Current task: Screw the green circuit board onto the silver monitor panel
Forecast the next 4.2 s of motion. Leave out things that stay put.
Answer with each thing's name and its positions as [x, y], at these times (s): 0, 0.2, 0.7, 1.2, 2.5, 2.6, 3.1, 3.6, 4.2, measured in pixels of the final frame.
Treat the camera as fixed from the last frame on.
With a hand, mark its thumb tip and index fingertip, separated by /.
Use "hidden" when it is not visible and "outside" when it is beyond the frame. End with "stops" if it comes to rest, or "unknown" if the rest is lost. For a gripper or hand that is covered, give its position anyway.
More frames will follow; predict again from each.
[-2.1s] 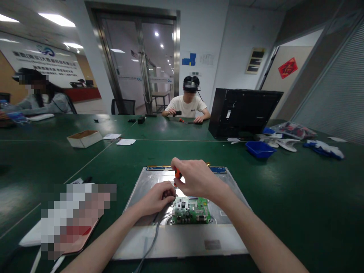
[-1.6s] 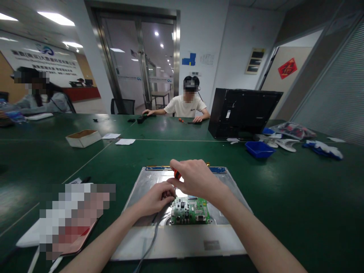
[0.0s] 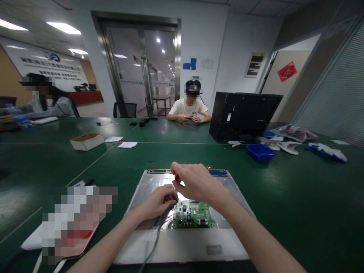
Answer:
orange-handled screwdriver: [177, 179] [177, 179] [178, 180] [177, 179] [177, 178] [177, 178] [177, 178] [184, 171] [192, 165]
left hand: [175, 202]/[177, 202] [174, 202]/[177, 202] [174, 201]/[176, 202] [175, 201]/[176, 201] [175, 200]/[177, 201] [175, 201]/[177, 201] [174, 202]/[177, 202] [175, 202]/[177, 201] [173, 192]/[179, 188]
right hand: [177, 181]/[176, 176] [178, 180]/[176, 176] [174, 182]/[177, 176] [174, 182]/[175, 177] [176, 180]/[176, 174] [176, 180]/[176, 174] [178, 180]/[176, 174] [182, 173]/[182, 167] [189, 167]/[191, 161]

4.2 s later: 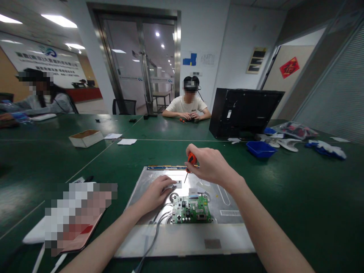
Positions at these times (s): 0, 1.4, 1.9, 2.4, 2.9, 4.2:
orange-handled screwdriver: [191, 162] [196, 172] [195, 176] [191, 182] [187, 184] [176, 197]
left hand: [172, 188]/[178, 185] [171, 216]/[174, 219] [172, 219]/[176, 223] [171, 220]/[174, 225] [170, 219]/[176, 226] [172, 221]/[176, 220]
right hand: [188, 163]/[190, 157] [194, 175]/[195, 168] [193, 180]/[193, 173] [189, 184]/[189, 179] [185, 190]/[184, 182] [176, 202]/[177, 198]

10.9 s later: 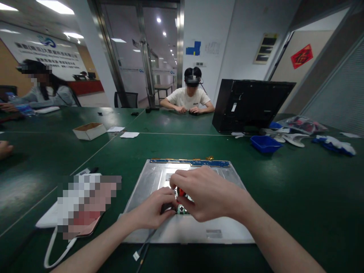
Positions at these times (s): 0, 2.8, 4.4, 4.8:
right hand: [181, 201]/[180, 195] [172, 196]/[174, 193] stops

